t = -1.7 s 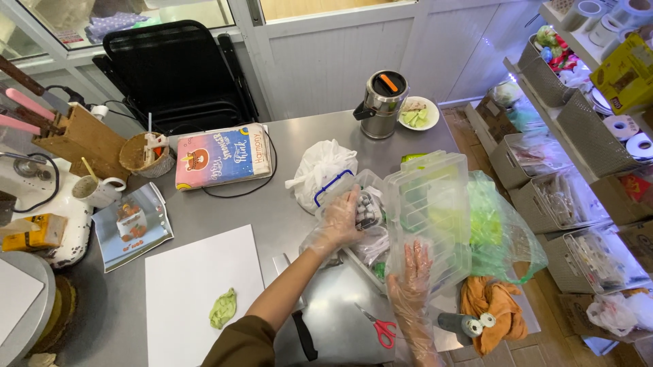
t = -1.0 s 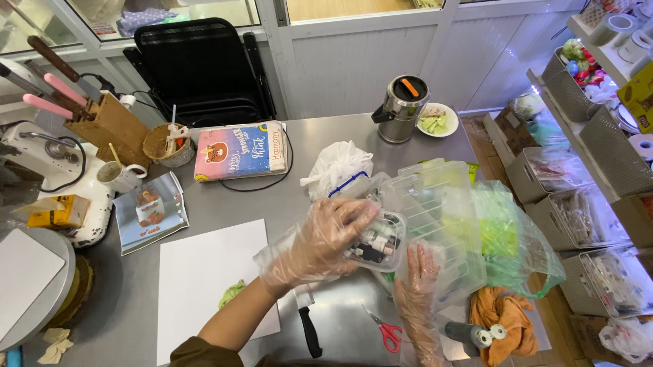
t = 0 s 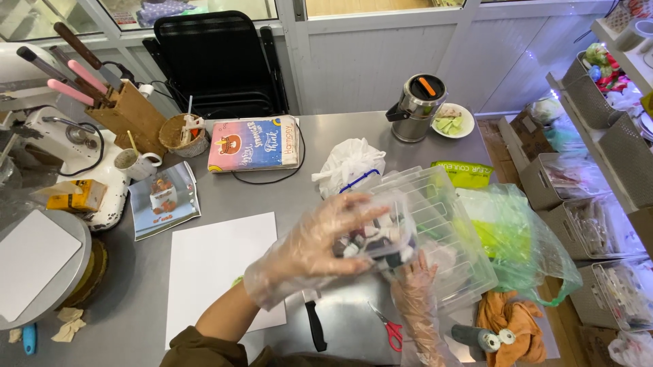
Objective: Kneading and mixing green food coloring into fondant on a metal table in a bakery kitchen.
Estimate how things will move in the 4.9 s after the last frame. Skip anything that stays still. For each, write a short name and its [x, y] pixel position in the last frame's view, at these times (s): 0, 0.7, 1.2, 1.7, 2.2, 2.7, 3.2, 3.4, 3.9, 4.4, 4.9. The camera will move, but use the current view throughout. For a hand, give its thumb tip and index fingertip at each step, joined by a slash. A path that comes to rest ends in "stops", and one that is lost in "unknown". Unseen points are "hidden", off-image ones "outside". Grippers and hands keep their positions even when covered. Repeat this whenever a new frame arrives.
small clear tub of food coloring bottles: [375, 234] [358, 231] [356, 245] [360, 232] [353, 211] [386, 206] stops
clear plastic storage box lid: [431, 240] [432, 244] [436, 242] [438, 240] [433, 236] [448, 227] [405, 233] [406, 233] [416, 220] stops
dark gray-green squeeze bottle with white flip cap: [474, 337] [474, 337] [474, 337] [474, 337] [474, 337] [474, 337] [474, 337] [474, 337] [474, 337] [473, 324] [338, 272]
left hand: [369, 271]/[386, 211] [329, 220]/[342, 217] [324, 227]/[350, 221] [322, 218]/[356, 215] [327, 200]/[349, 195] [390, 228]/[390, 196] [336, 197]/[337, 190] [351, 198]/[345, 191] [344, 199]/[341, 187] [321, 255]/[318, 241] [164, 281]/[166, 271]
right hand: [394, 278]/[399, 251] [395, 284]/[400, 253] [396, 283]/[401, 252] [394, 281]/[400, 249] [400, 277]/[408, 248] [417, 271]/[437, 242] [384, 275]/[381, 251] [383, 270]/[378, 249] [461, 349]/[535, 356] [454, 316]/[472, 316] [327, 289]/[339, 265]

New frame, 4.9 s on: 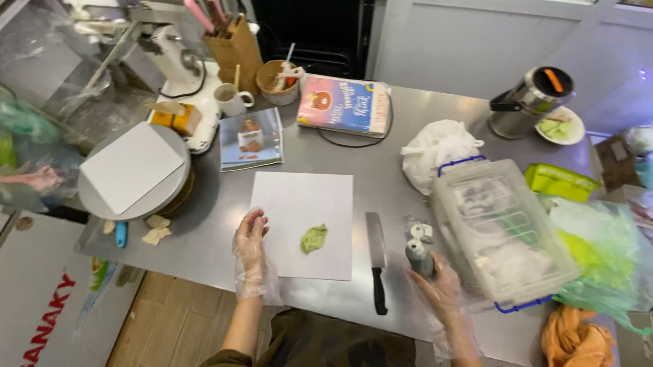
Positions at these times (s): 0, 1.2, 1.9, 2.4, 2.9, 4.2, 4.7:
dark gray-green squeeze bottle with white flip cap: [419, 258] outside outside outside outside hidden hidden
green food coloring bottle with printed label: hidden hidden outside outside outside outside [531, 336]
left hand: [259, 220]/[260, 211] outside outside outside outside outside outside
right hand: [409, 271]/[425, 251] outside outside outside outside outside outside

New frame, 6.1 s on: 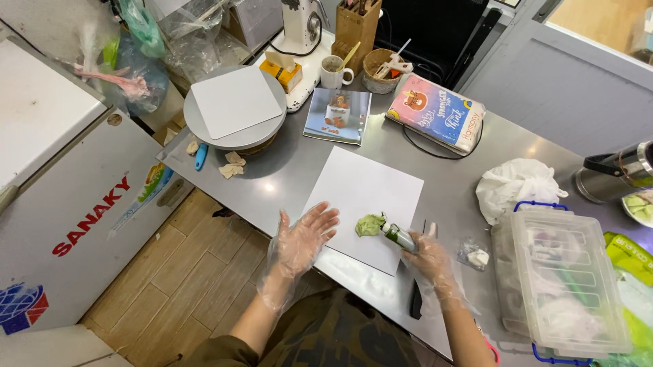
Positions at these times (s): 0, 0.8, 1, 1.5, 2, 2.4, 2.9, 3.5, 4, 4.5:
green food coloring bottle with printed label: [401, 238] [394, 231] [397, 230] [403, 230] [413, 236] [403, 238] [398, 235] [399, 234] [401, 232] [471, 290]
left hand: [278, 209]/[326, 204] [281, 210]/[324, 207] [281, 211]/[322, 208] [285, 211]/[326, 209] [344, 230]/[359, 210] [348, 237]/[351, 211] [329, 248]/[328, 228] [331, 251]/[330, 232] [331, 252]/[331, 232] [372, 235]/[401, 222]
right hand: [402, 253]/[405, 235] [398, 241]/[402, 226] [400, 242]/[404, 226] [401, 243]/[407, 227] [408, 250]/[416, 231] [408, 251]/[412, 236] [406, 248]/[408, 233] [404, 245]/[405, 233] [401, 244]/[406, 229] [453, 287]/[465, 280]

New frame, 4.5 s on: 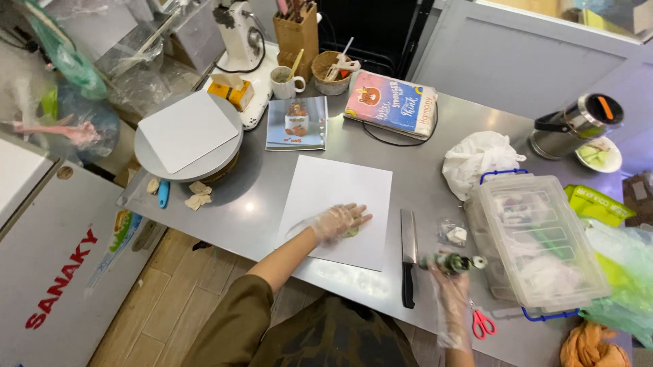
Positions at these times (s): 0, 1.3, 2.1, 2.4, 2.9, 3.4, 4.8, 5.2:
green food coloring bottle with printed label: [449, 263] [520, 317] stops
lump of green fondant: [351, 228] [363, 229] [351, 214] [351, 216] [338, 209] [346, 215] [311, 161] [314, 160]
left hand: [344, 231]/[369, 213] [360, 226]/[357, 217] [350, 217]/[345, 212] [349, 216]/[345, 214] [328, 222]/[343, 201] [337, 212]/[337, 209] [304, 162]/[307, 136] [302, 159]/[313, 148]
right hand: [430, 264]/[440, 255] [460, 340]/[473, 333] [346, 215]/[355, 214] [347, 220]/[354, 219] [350, 220]/[347, 217] [348, 226]/[352, 223] [319, 178]/[324, 165] [335, 174]/[331, 160]

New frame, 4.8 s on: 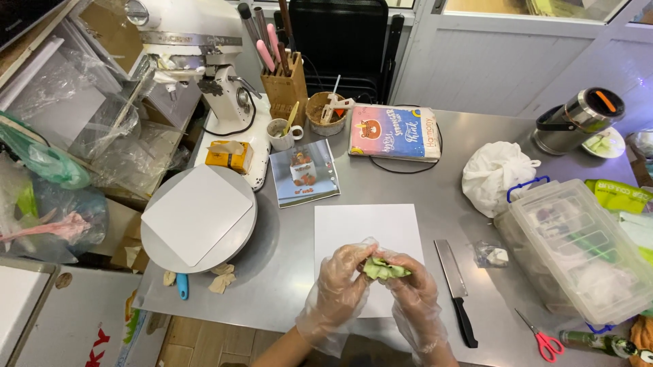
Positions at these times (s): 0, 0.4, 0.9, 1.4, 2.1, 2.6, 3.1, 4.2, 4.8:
lump of green fondant: [385, 269] [393, 272] [388, 279] [389, 274] [353, 261] [341, 265] [360, 260] [371, 289] [399, 296]
left hand: [374, 269]/[374, 242] [374, 269]/[389, 259] [386, 277]/[380, 276] [392, 277]/[386, 256] [365, 266]/[359, 258] [357, 271]/[344, 267] [371, 262]/[373, 246] [379, 300]/[368, 285] [386, 264]/[395, 301]
right hand: [388, 276]/[390, 260] [409, 273]/[405, 261] [410, 279]/[399, 266] [393, 277]/[409, 269] [401, 265]/[419, 237] [396, 281]/[402, 254] [380, 273]/[406, 233] [451, 297]/[422, 275] [522, 349]/[479, 318]

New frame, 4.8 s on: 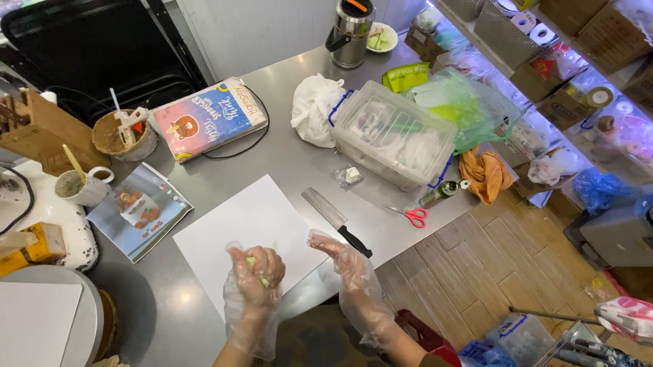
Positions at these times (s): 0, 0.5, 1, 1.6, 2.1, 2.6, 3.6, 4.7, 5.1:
lump of green fondant: [257, 270] [367, 237] [247, 329] outside outside [169, 354] [215, 295] [130, 353] outside
crumpled beige tissue: [110, 362] [110, 362] [110, 362] [110, 362] outside [250, 251] [224, 262] outside outside
left hand: [226, 252]/[256, 276] [333, 293]/[352, 249] [268, 321]/[223, 294] outside outside [170, 330]/[180, 344] [208, 280]/[220, 289] outside outside/[106, 364]
right hand: [347, 248]/[317, 243] [361, 223]/[352, 232] [289, 276]/[222, 288] outside outside [247, 253]/[250, 247] [241, 254]/[240, 251] outside outside

